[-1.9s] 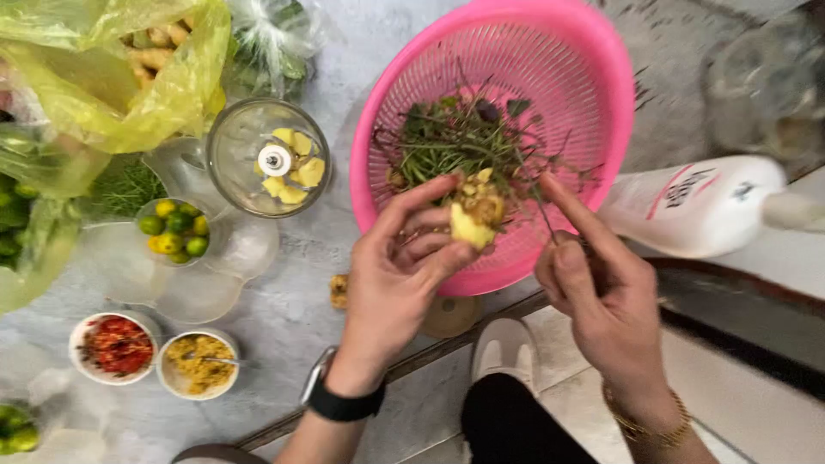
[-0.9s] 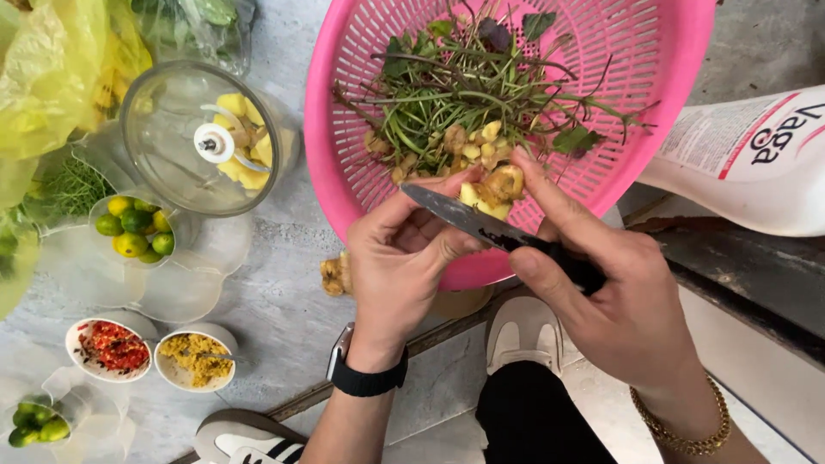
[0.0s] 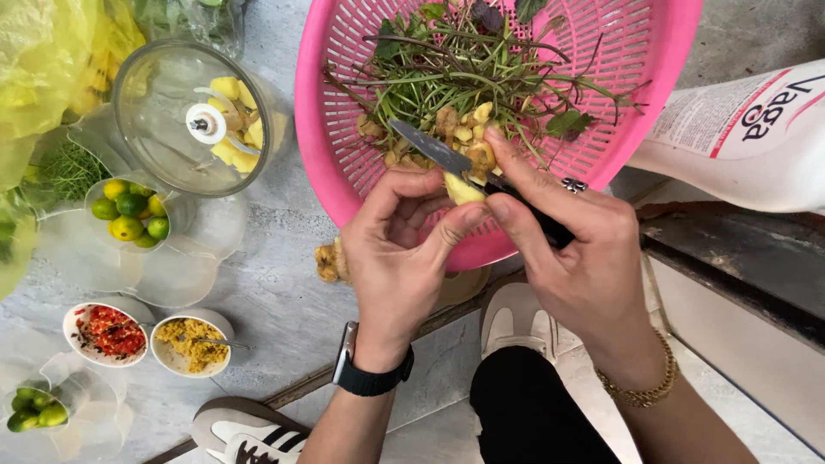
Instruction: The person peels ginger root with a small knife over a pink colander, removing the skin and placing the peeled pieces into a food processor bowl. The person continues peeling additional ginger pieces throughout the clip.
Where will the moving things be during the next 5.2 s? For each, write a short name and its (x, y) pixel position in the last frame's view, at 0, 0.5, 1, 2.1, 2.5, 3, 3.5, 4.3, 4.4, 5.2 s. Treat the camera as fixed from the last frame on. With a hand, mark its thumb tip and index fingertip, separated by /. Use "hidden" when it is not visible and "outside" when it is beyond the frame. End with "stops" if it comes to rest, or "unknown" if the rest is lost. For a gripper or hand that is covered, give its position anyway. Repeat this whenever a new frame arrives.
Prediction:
small black-handled knife: (482, 179) (466, 164) (498, 149) (471, 217) (476, 231) (465, 214) (504, 206) (476, 186) (476, 184) (465, 182)
partly peeled knob of ginger: (468, 177) (454, 183) (450, 165) (443, 184) (447, 186) (443, 181) (426, 171) (434, 184) (436, 182) (427, 172)
left hand: (476, 213)/(439, 190) (468, 206)/(429, 194) (445, 196)/(426, 151) (420, 208)/(428, 162) (413, 215)/(435, 162) (415, 206)/(430, 161) (398, 189)/(423, 149) (409, 196)/(429, 153) (417, 196)/(432, 149) (423, 187)/(414, 139)
right hand: (496, 199)/(495, 141) (481, 188)/(470, 143) (517, 150)/(462, 152) (485, 233)/(473, 148) (493, 244)/(474, 152) (477, 229)/(469, 150) (519, 215)/(491, 179) (498, 203)/(511, 239) (495, 204)/(495, 237) (481, 188)/(474, 231)

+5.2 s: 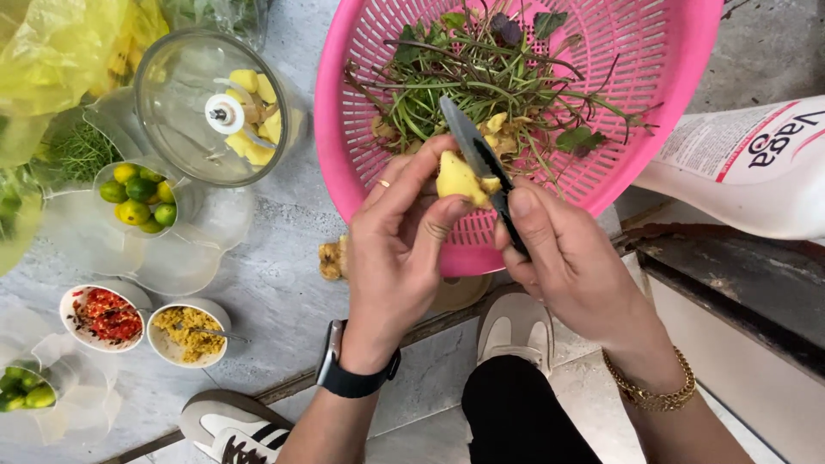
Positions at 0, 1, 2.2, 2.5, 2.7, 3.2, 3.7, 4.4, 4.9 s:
small black-handled knife: (498, 191) (514, 195) (525, 190) (484, 215) (484, 212) (494, 207) (503, 215) (546, 158) (522, 165)
partly peeled knob of ginger: (463, 180) (465, 171) (442, 163) (455, 170) (454, 176) (458, 188) (462, 191) (435, 162) (446, 169)
left hand: (458, 196)/(452, 147) (473, 192)/(449, 133) (419, 184)/(411, 171) (451, 211)/(421, 150) (455, 218)/(421, 161) (454, 211)/(436, 174) (446, 212)/(444, 168) (434, 193)/(427, 128) (446, 195)/(441, 138)
right hand: (514, 198)/(502, 240) (532, 189)/(505, 250) (552, 209)/(501, 204) (495, 243)/(502, 153) (496, 242)/(497, 161) (509, 232)/(499, 170) (515, 243)/(488, 175) (555, 181)/(547, 106) (528, 193)/(516, 128)

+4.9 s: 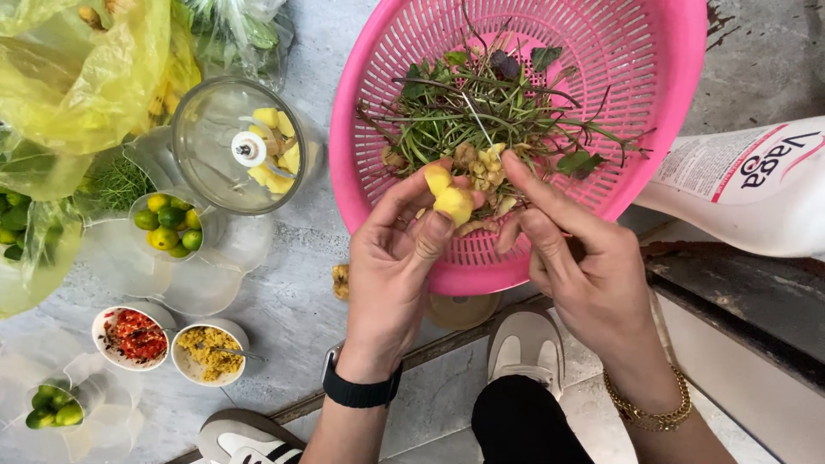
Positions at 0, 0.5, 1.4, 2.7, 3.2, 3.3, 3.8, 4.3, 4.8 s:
small black-handled knife: (518, 191) (474, 245) (491, 243) (473, 241) (476, 234) (481, 240) (488, 235) (542, 187) (496, 241)
partly peeled knob of ginger: (447, 196) (447, 200) (462, 215) (453, 194) (451, 192) (456, 196) (460, 208) (453, 203) (454, 195)
left hand: (448, 220)/(443, 167) (446, 235)/(432, 175) (450, 243)/(455, 185) (438, 224)/(441, 181) (438, 223)/(455, 182) (439, 227)/(445, 183) (435, 223)/(467, 202) (423, 208)/(454, 181) (434, 215)/(436, 178)
right hand: (524, 217)/(511, 157) (492, 268)/(484, 196) (505, 267)/(488, 213) (486, 263)/(487, 190) (494, 257)/(485, 198) (494, 267)/(489, 184) (504, 257)/(487, 208) (559, 204)/(514, 160) (506, 262)/(507, 176)

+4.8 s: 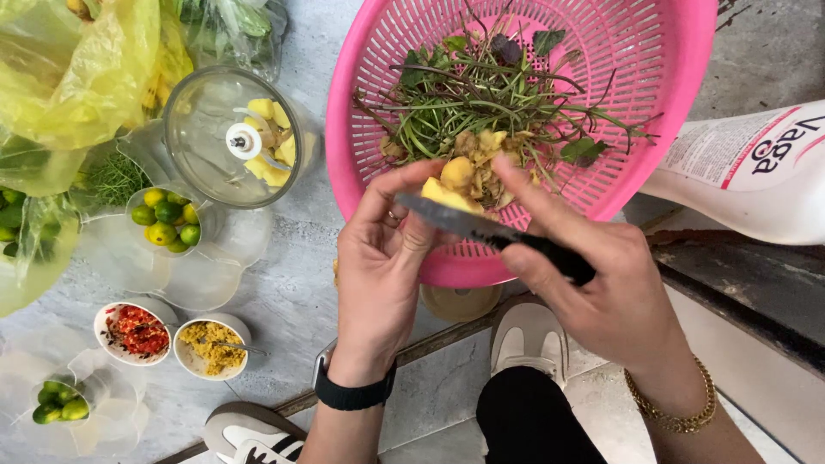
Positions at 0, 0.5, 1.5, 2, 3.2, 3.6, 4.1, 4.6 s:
small black-handled knife: (496, 235) (478, 251) (482, 223) (505, 195) (487, 239) (479, 258) (488, 229) (502, 229)
partly peeled knob of ginger: (452, 188) (450, 203) (463, 201) (466, 207) (467, 204) (461, 215) (473, 213) (470, 211)
left hand: (432, 209)/(434, 170) (426, 210)/(445, 170) (431, 210)/(454, 180) (439, 211)/(454, 187) (442, 219)/(461, 188) (442, 218)/(468, 191) (436, 217)/(467, 189) (435, 212)/(473, 209)
right hand: (507, 256)/(507, 167) (493, 271)/(494, 176) (493, 241)/(493, 179) (515, 218)/(504, 175) (502, 261)/(511, 168) (501, 273)/(494, 189) (496, 250)/(499, 180) (519, 244)/(517, 149)

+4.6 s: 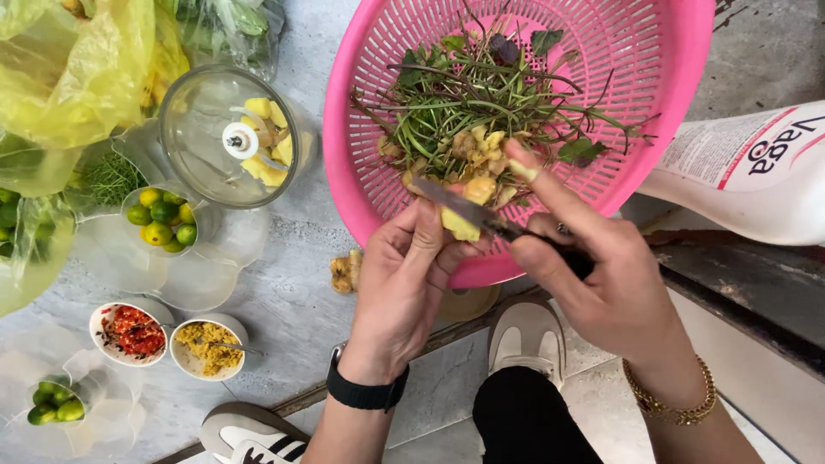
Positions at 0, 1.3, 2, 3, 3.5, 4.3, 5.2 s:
small black-handled knife: (500, 228) (544, 165) (479, 233) (474, 224) (486, 198) (487, 212) (504, 212)
partly peeled knob of ginger: (468, 210) (444, 193) (450, 202) (450, 207) stops
left hand: (433, 211)/(471, 209) (418, 195)/(432, 166) (457, 240)/(427, 196) (464, 241)/(424, 220) (468, 235)/(433, 211) (449, 228)/(431, 206) (446, 229)/(432, 190)
right hand: (516, 243)/(514, 148) (525, 184)/(530, 196) (497, 255)/(486, 163) (488, 248)/(478, 173) (496, 225)/(484, 174) (500, 237)/(495, 177) (516, 236)/(494, 171)

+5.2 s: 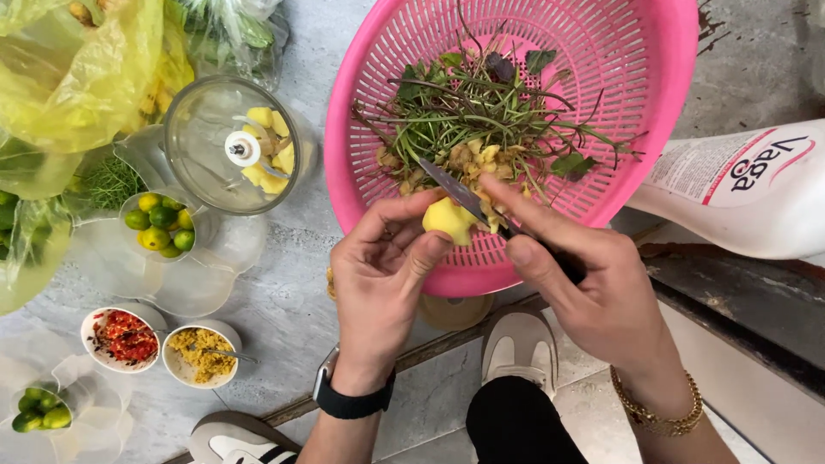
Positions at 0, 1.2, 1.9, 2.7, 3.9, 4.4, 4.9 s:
small black-handled knife: (500, 224) (474, 227) (515, 199) (490, 221) (529, 214) (534, 180) (564, 190)
partly peeled knob of ginger: (451, 219) (459, 209) (455, 211) (461, 211) (448, 218) (437, 212) (428, 191)
left hand: (444, 239)/(430, 202) (429, 220)/(431, 208) (432, 220)/(442, 193) (461, 240)/(429, 211) (422, 234)/(424, 208) (414, 237)/(406, 186) (427, 221)/(403, 176)
right hand: (511, 247)/(490, 185) (491, 246)/(489, 188) (526, 216)/(492, 166) (502, 248)/(495, 186) (546, 224)/(511, 166) (516, 209)/(506, 217) (515, 197)/(511, 181)

